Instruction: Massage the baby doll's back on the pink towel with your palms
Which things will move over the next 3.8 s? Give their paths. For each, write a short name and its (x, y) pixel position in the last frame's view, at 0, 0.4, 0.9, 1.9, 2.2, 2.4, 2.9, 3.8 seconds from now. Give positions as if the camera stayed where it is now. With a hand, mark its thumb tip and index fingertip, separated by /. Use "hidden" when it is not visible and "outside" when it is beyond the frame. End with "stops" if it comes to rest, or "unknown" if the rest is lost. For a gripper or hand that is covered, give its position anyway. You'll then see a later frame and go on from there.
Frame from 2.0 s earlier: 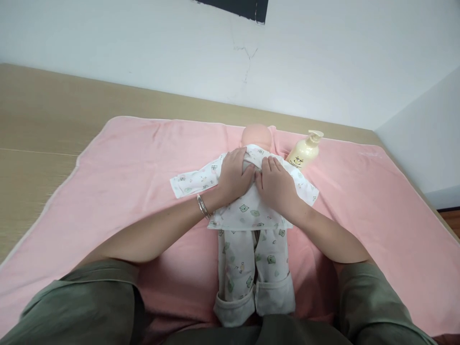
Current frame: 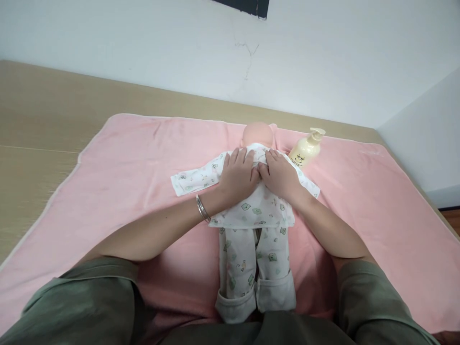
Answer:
left hand: (255, 168)/(253, 154) (253, 166)/(250, 151) (253, 164)/(249, 151) (255, 167)/(254, 151) (254, 165)/(255, 152) (258, 172)/(256, 158) (254, 163)/(249, 151) (246, 162)/(248, 152)
right hand: (262, 164)/(266, 152) (260, 166)/(267, 154) (259, 168)/(265, 154) (261, 167)/(264, 155) (260, 169)/(262, 156) (262, 162)/(267, 150) (261, 165)/(264, 153) (260, 168)/(252, 154)

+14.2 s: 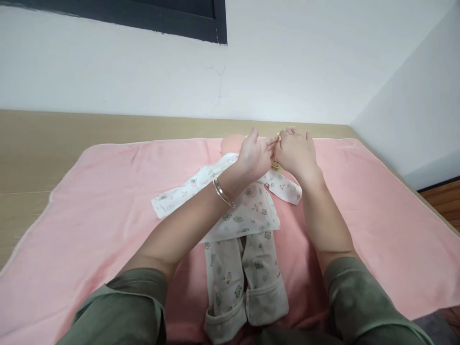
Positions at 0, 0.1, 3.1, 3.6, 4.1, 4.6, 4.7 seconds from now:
left hand: (257, 127)/(279, 130) (252, 130)/(273, 131) (217, 183)/(241, 167) (229, 170)/(241, 169) (226, 174)/(232, 165) (232, 180)/(234, 166) (227, 176)/(230, 163)
right hand: (281, 142)/(280, 135) (277, 138)/(280, 133) (231, 190)/(217, 165) (235, 174)/(228, 159) (226, 187)/(224, 172) (238, 172)/(237, 159) (232, 183)/(230, 167)

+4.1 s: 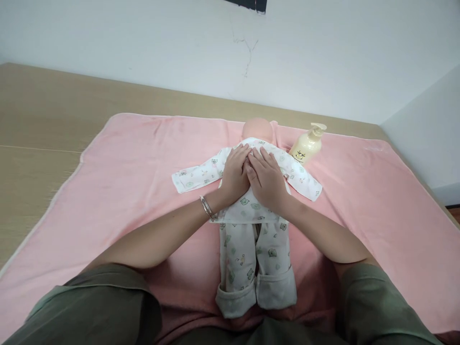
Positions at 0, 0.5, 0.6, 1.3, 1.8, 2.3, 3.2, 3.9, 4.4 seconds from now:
left hand: (247, 159)/(253, 150) (253, 166)/(256, 152) (248, 161)/(251, 148) (243, 161)/(246, 147) (246, 162)/(251, 151) (247, 162)/(249, 146) (254, 162)/(251, 151) (251, 160)/(251, 151) (255, 165)/(256, 153)
right hand: (248, 171)/(245, 156) (260, 159)/(260, 145) (252, 169)/(252, 152) (254, 162)/(247, 148) (254, 165)/(252, 150) (256, 168)/(262, 153) (260, 156)/(268, 148) (261, 161)/(264, 150) (263, 157)/(268, 145)

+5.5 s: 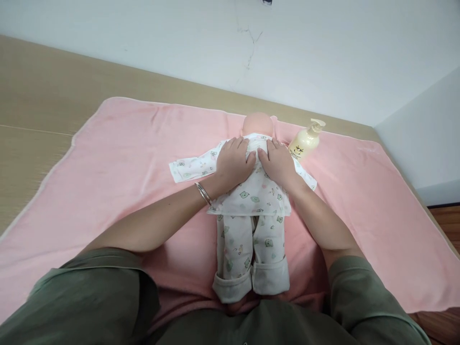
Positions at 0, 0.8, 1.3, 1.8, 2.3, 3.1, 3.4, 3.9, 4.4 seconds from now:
right hand: (260, 148)/(267, 140) (259, 149)/(264, 146) (259, 149)/(263, 149) (259, 149)/(264, 149) (258, 149)/(264, 150) (259, 149)/(263, 150) (259, 149)/(262, 151) (256, 156)/(262, 145) (258, 155)/(262, 144)

